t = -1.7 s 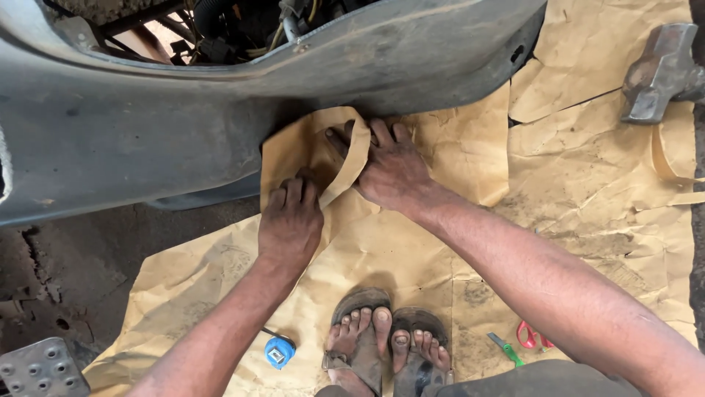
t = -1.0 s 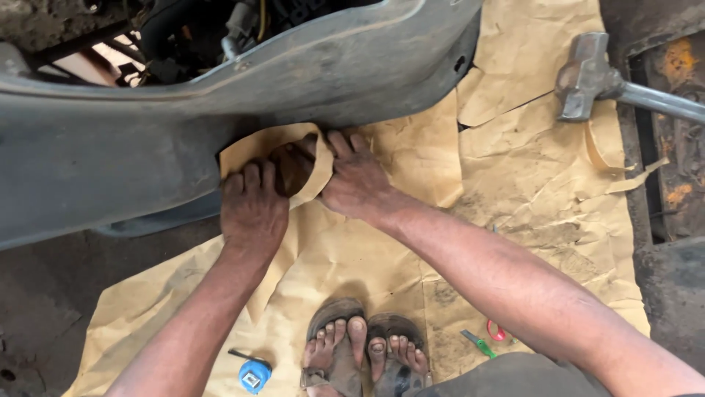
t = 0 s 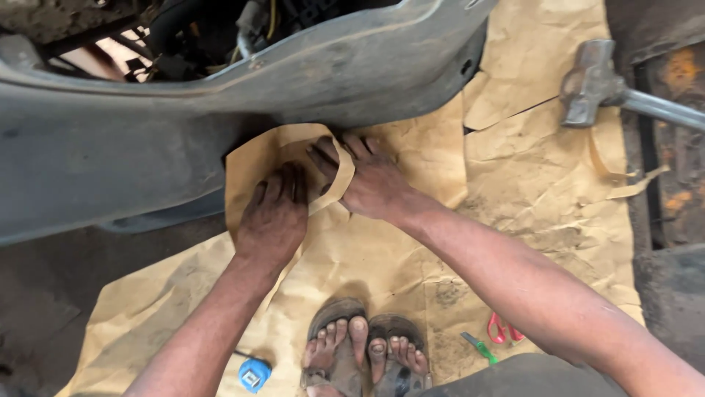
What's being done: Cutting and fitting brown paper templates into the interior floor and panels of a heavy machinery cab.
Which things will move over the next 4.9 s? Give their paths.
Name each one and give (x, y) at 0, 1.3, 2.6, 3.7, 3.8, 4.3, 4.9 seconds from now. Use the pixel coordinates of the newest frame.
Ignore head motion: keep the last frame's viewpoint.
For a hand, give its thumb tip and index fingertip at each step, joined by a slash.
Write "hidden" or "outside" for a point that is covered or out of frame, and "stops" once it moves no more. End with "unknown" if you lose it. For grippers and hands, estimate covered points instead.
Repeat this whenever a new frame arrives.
brown paper template with curled strip: (333, 182) (324, 168) (323, 177) (331, 168) (331, 168) (330, 172) (319, 181)
left hand: (295, 203)/(294, 171) (330, 196)/(326, 171) (313, 190)/(266, 149) (317, 197)/(296, 157) (318, 198)/(296, 158) (318, 206)/(295, 162) (318, 208)/(295, 167)
right hand: (328, 183)/(314, 148) (301, 220)/(265, 207) (424, 216)/(390, 192) (439, 175)/(459, 151) (441, 176)/(460, 152) (466, 177)/(483, 151) (535, 346)/(540, 324)

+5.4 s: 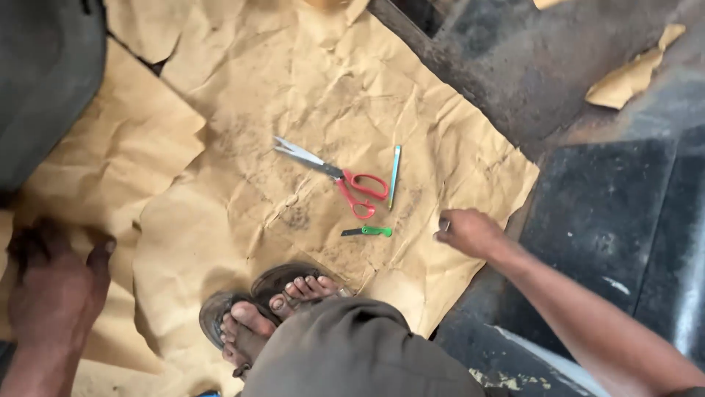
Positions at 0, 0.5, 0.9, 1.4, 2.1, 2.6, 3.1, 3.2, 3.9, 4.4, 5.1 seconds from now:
brown paper template with curled strip: (94, 176) (75, 240) (43, 253) (15, 261) (32, 248) (24, 256) (30, 262) (27, 264) (33, 268) (32, 268) (28, 273)
light blue pencil: (394, 176) (386, 183) (381, 112) (70, 93) (89, 65) (99, 86) outside outside outside outside outside
left hand: (106, 245)/(35, 218) (95, 280)/(58, 268) (57, 293)/outside (33, 293)/outside (13, 295)/outside (52, 284)/(2, 258) (64, 288)/(6, 259) (61, 289)/(0, 262) (64, 289)/(5, 261) (62, 290)/(0, 264) (58, 293)/outside
right hand: (435, 235)/(442, 221) (382, 195)/(392, 202) (372, 131)/(369, 132) (101, 86)/(117, 63) (88, 88)/(123, 83) (113, 110)/(127, 91) outside outside outside outside outside

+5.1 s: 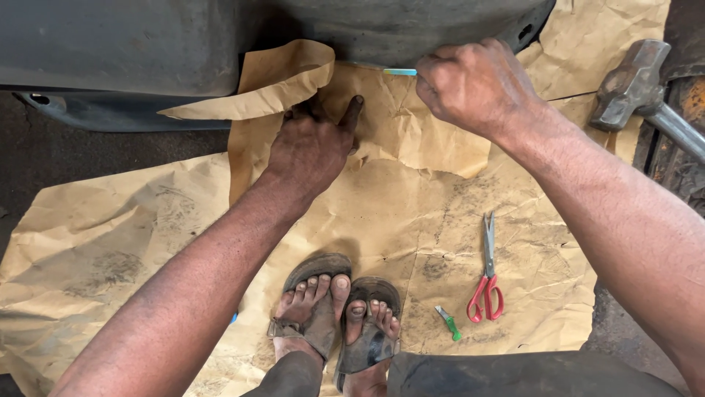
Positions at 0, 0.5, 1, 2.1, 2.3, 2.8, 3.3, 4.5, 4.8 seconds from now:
brown paper template with curled strip: (363, 121) (361, 122) (362, 122) (365, 121) (360, 124) (367, 108) (361, 127) (226, 246) (213, 218)
light blue pencil: (405, 73) (435, 77) (467, 77) (550, 56) (563, 111) (551, 241) (498, 262) stops
red-handled scissors: (489, 270) (489, 270) (489, 270) (489, 270) (489, 270) (489, 270) (489, 270) (474, 287) (421, 326)
left hand: (353, 148)/(357, 99) (350, 153)/(356, 101) (352, 153)/(357, 104) (352, 153)/(356, 104) (352, 155)/(356, 105) (348, 173)/(343, 118) (313, 208)/(300, 172) (251, 308)/(242, 309) (250, 285)/(235, 279)
right hand: (424, 72)/(434, 74) (456, 79)/(465, 81) (491, 78)/(501, 81) (574, 52)/(578, 51) (589, 122)/(591, 117) (563, 258)/(577, 247) (477, 331)/(502, 327) (479, 336)/(476, 323) (451, 374)/(436, 360)

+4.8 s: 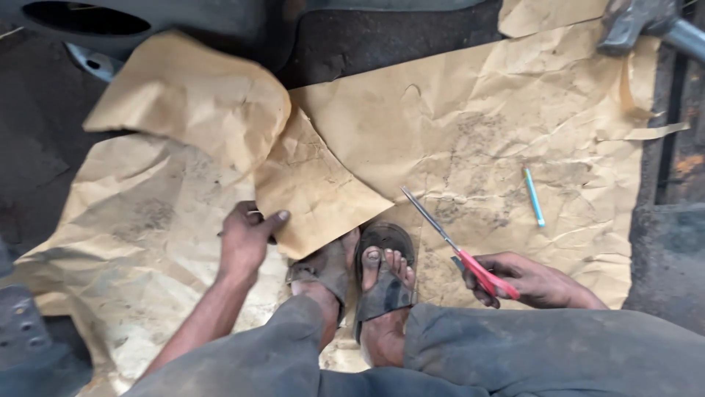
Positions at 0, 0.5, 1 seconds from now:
brown paper template with curled strip: (251, 149) (253, 142) (269, 137)
red-handled scissors: (455, 248) (437, 251) (421, 238)
left hand: (286, 213)/(272, 211) (361, 235)/(354, 205) (358, 226)/(357, 218)
right hand: (488, 291)/(472, 287) (483, 271)/(461, 283) (465, 256)/(442, 267)

